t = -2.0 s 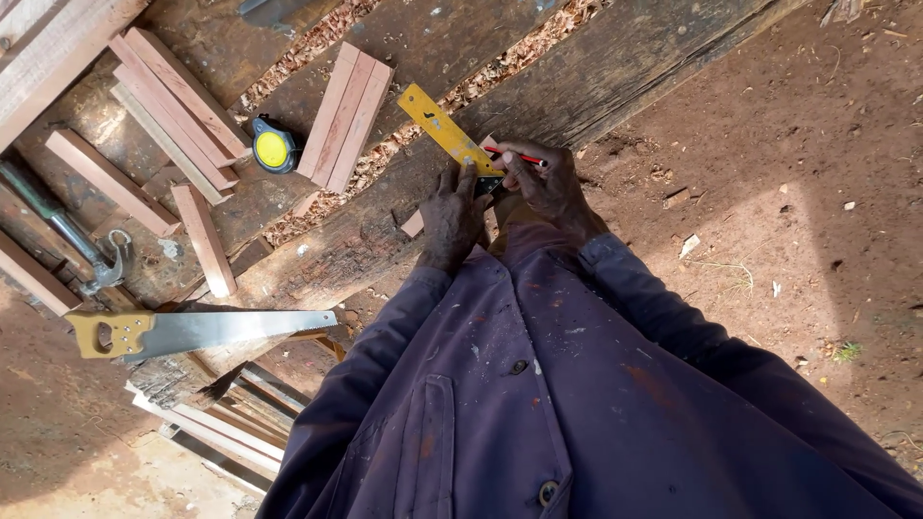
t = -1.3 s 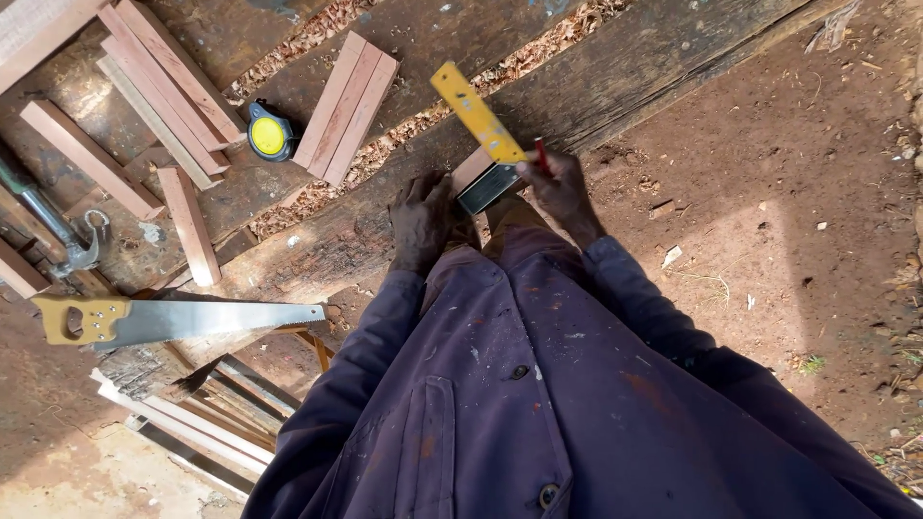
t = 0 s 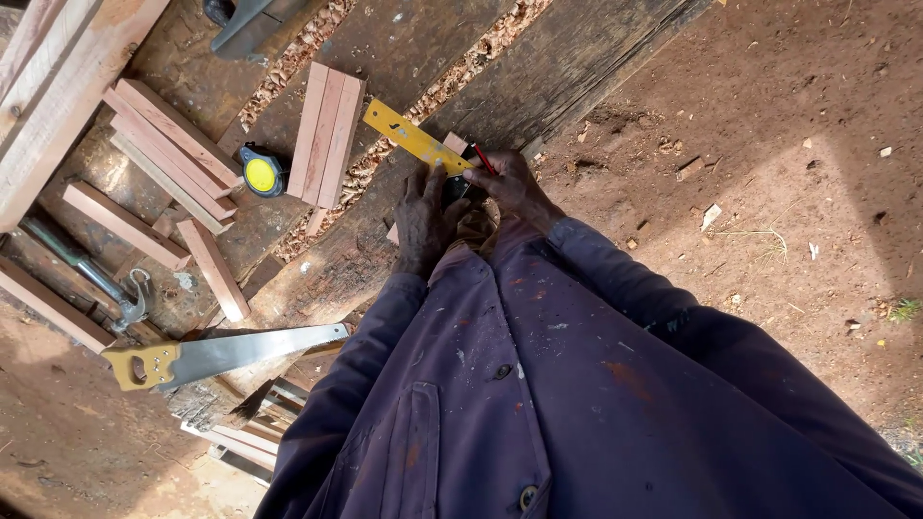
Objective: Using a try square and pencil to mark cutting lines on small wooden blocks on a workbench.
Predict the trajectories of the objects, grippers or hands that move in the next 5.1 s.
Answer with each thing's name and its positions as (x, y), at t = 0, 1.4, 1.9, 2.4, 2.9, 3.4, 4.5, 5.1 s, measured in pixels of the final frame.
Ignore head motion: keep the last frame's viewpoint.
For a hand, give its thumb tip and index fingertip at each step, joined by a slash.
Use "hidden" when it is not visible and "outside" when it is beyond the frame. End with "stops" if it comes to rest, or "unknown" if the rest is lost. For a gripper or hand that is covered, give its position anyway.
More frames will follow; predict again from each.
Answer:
yellow try square with black handle: (424, 146) (427, 147) (423, 147) (420, 147) (421, 149) (546, 71) (442, 148) (427, 142)
red pencil: (485, 160) (510, 144) (469, 147) (458, 147) (472, 163) (604, 102) (500, 165) (484, 156)
small pinkish wooden block: (427, 189) (427, 188) (421, 190) (421, 191) (421, 189) (437, 196) (432, 168) (431, 180)
left hand: (468, 203)/(442, 166) (468, 198)/(443, 164) (465, 200)/(440, 164) (464, 200)/(439, 166) (465, 197)/(439, 164) (459, 193)/(437, 175) (447, 187)/(424, 175) (477, 196)/(441, 160)
right hand: (467, 173)/(465, 171) (489, 137)/(485, 149) (458, 143)/(451, 136) (441, 152)/(435, 148) (447, 181)/(453, 183) (572, 116)/(573, 110) (478, 180)/(479, 177) (461, 166)/(462, 165)

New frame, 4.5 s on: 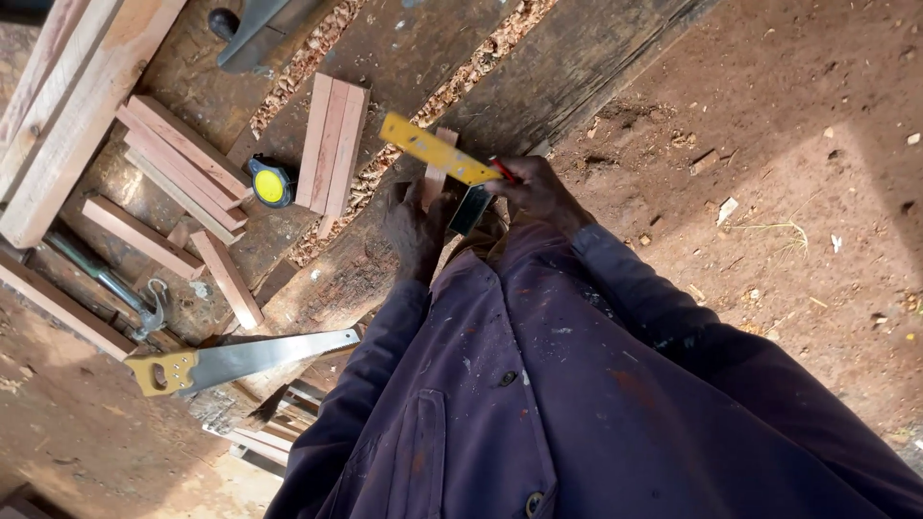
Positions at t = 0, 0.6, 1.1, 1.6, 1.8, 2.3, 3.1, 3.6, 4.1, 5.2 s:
yellow try square with black handle: (444, 157) (430, 150) (428, 153) (429, 153) (428, 153) (426, 153) (423, 153) (420, 152) (488, 118) (429, 159)
red pencil: (503, 172) (487, 163) (484, 161) (483, 162) (483, 162) (496, 147) (477, 147) (496, 142) (549, 140) (485, 165)
small pinkish wooden block: (436, 176) (434, 188) (432, 191) (431, 191) (431, 192) (430, 193) (427, 194) (424, 196) (442, 193) (436, 197)
left hand: (451, 195)/(428, 183) (481, 202)/(444, 168) (476, 203)/(445, 172) (473, 198)/(445, 170) (473, 199)/(445, 170) (472, 199)/(447, 165) (472, 201)/(447, 165) (471, 202)/(444, 164) (450, 201)/(437, 204) (478, 205)/(448, 173)
right hand: (481, 187)/(482, 184) (465, 173)/(465, 172) (463, 176)/(463, 174) (463, 175)/(463, 174) (462, 174)/(463, 175) (482, 133)/(481, 160) (460, 145)/(447, 141) (480, 145)/(487, 164) (526, 159)/(523, 151) (466, 178)/(462, 174)

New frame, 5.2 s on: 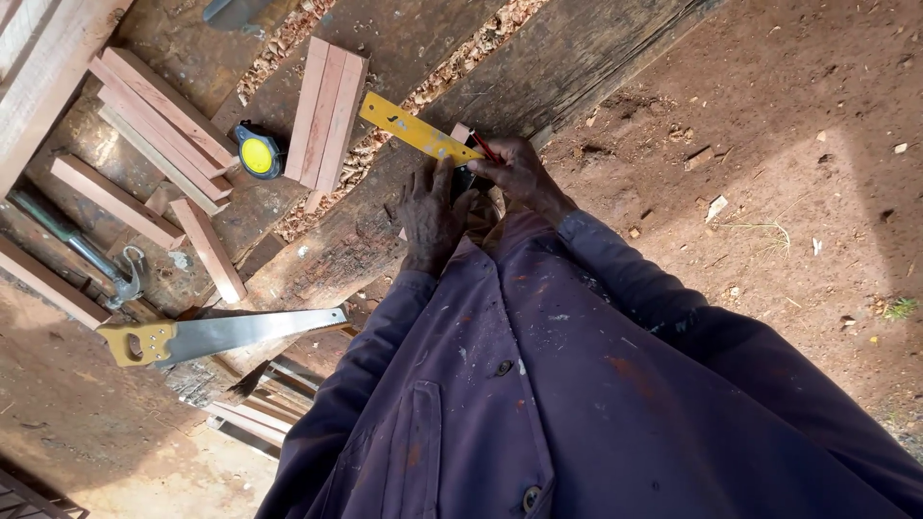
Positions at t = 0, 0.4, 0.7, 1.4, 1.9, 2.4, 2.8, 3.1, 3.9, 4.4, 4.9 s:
red pencil: (487, 150) (485, 149) (484, 147) (485, 148) (504, 131) (477, 138) (501, 143) (475, 156) (509, 159) (503, 155) (502, 155)
left hand: (479, 191)/(450, 157) (476, 190)/(449, 157) (475, 191)/(448, 158) (475, 189)/(447, 156) (474, 192)/(446, 158) (475, 192)/(446, 157) (473, 194)/(445, 159) (472, 190)/(442, 156) (464, 185)/(438, 172) (486, 193)/(457, 153) (482, 192)/(458, 153)
right hand: (468, 163)/(464, 158) (466, 164)/(461, 158) (466, 165)/(462, 160) (467, 163)/(463, 161) (491, 118)/(486, 132) (463, 139)/(455, 130) (490, 140)/(489, 149) (458, 167)/(464, 168) (492, 174)/(490, 169) (475, 165)/(474, 159) (475, 166)/(474, 160)

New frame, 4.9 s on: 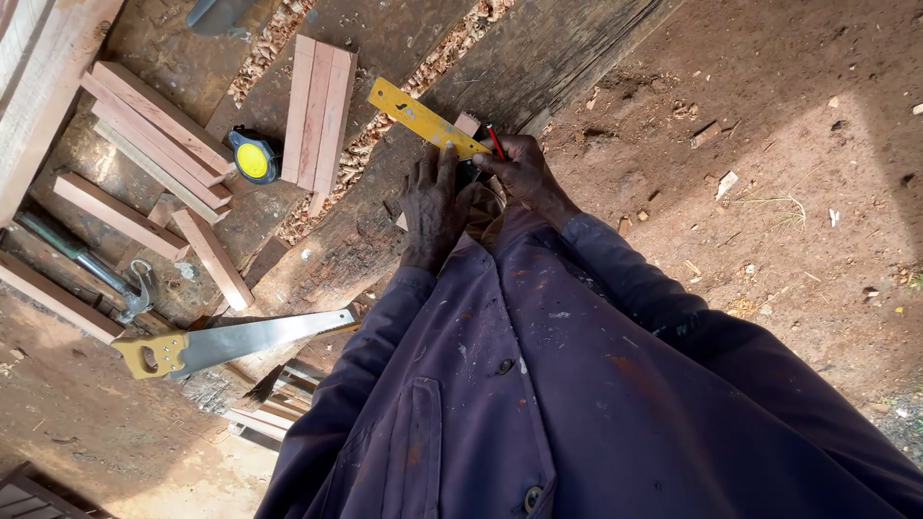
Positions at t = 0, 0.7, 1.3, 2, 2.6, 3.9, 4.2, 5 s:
yellow try square with black handle: (434, 128) (433, 127) (428, 128) (425, 126) (426, 126) (542, 28) (501, 89) (571, 129)
red pencil: (496, 144) (498, 142) (531, 126) (465, 134) (458, 135) (610, 47) (567, 109) (625, 171)
small pinkish wooden block: (437, 172) (440, 172) (441, 174) (446, 178) (447, 177) (377, 165) (273, 216) (165, 158)
left hand: (478, 184)/(451, 145) (480, 183)/(452, 146) (476, 182)/(446, 145) (471, 181)/(440, 144) (474, 179)/(443, 144) (362, 214)/(361, 194) (270, 251)/(283, 247) (143, 198)/(174, 204)
right hand: (469, 157)/(468, 151) (468, 156)/(467, 151) (527, 101)/(509, 116) (453, 131)/(442, 115) (452, 135)/(440, 130) (574, 68)/(569, 65) (534, 123)/(532, 123) (588, 173)/(588, 169)

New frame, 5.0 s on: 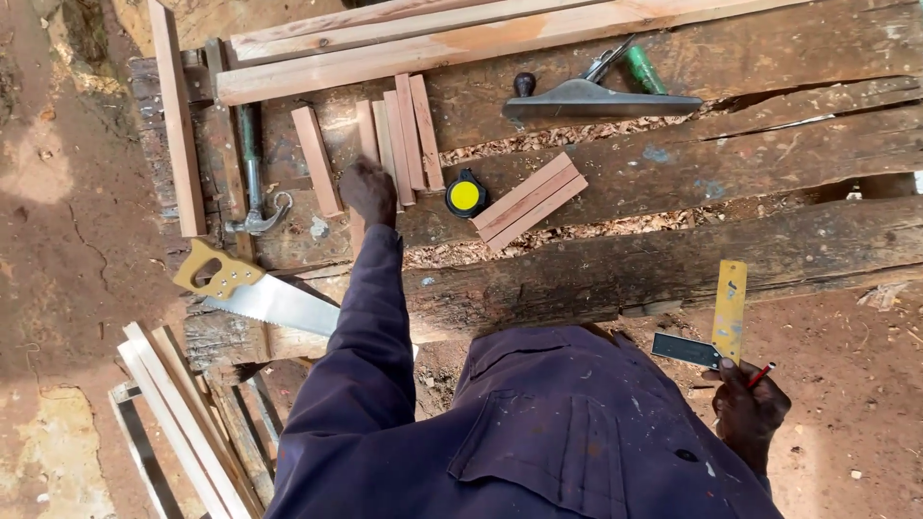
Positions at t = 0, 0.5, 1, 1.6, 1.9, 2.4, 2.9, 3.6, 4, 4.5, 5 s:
yellow try square with black handle: (727, 326) (716, 287) (707, 314) (663, 267) (618, 266) (613, 252) stops
red pencil: (759, 378) (748, 339) (736, 367) (704, 320) (663, 301) (647, 291) (654, 292) (653, 292) (656, 293) (651, 293) (649, 291)
small pinkish wooden block: (538, 213) (538, 213) (556, 217) (582, 276) (580, 279) (571, 278) stops
left hand: (363, 160)/(378, 180) (401, 168)/(389, 156) (540, 245)/(543, 236) (574, 293)/(582, 272) (607, 295)/(601, 267) (610, 313)/(617, 276) (607, 312)/(614, 276) stops
right hand: (726, 362)/(724, 360) (715, 326)/(709, 323) (704, 351)/(704, 346) (678, 311)/(674, 311) (642, 299)/(639, 298) (626, 290)/(625, 289) stops

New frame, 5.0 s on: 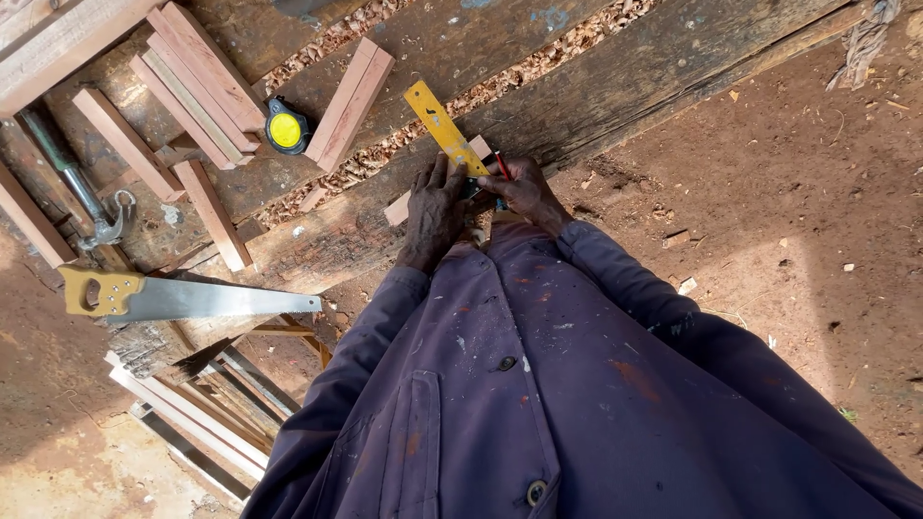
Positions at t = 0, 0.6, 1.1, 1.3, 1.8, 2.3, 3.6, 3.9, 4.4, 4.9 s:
red pencil: (503, 167) (507, 165) (500, 125) (469, 103) (506, 175) (509, 162) (511, 182) (510, 182) (512, 184) (517, 161)
small pinkish wooden block: (436, 180) (435, 179) (435, 182) (434, 181) (435, 182) (434, 182) (448, 197) stops
left hand: (469, 205)/(464, 165) (469, 205)/(462, 164) (470, 205)/(463, 165) (467, 203)/(461, 163) (471, 207)/(463, 165) (450, 188)/(431, 158) (485, 214)/(474, 179) stops
right hand: (479, 173)/(478, 172) (482, 170)/(483, 172) (475, 128)/(484, 143) (450, 114)/(480, 128) (491, 171)/(496, 182) (488, 174)/(489, 175) (489, 187)/(488, 185) (489, 189)/(488, 185) (488, 188)/(488, 187) (510, 159)/(502, 157)

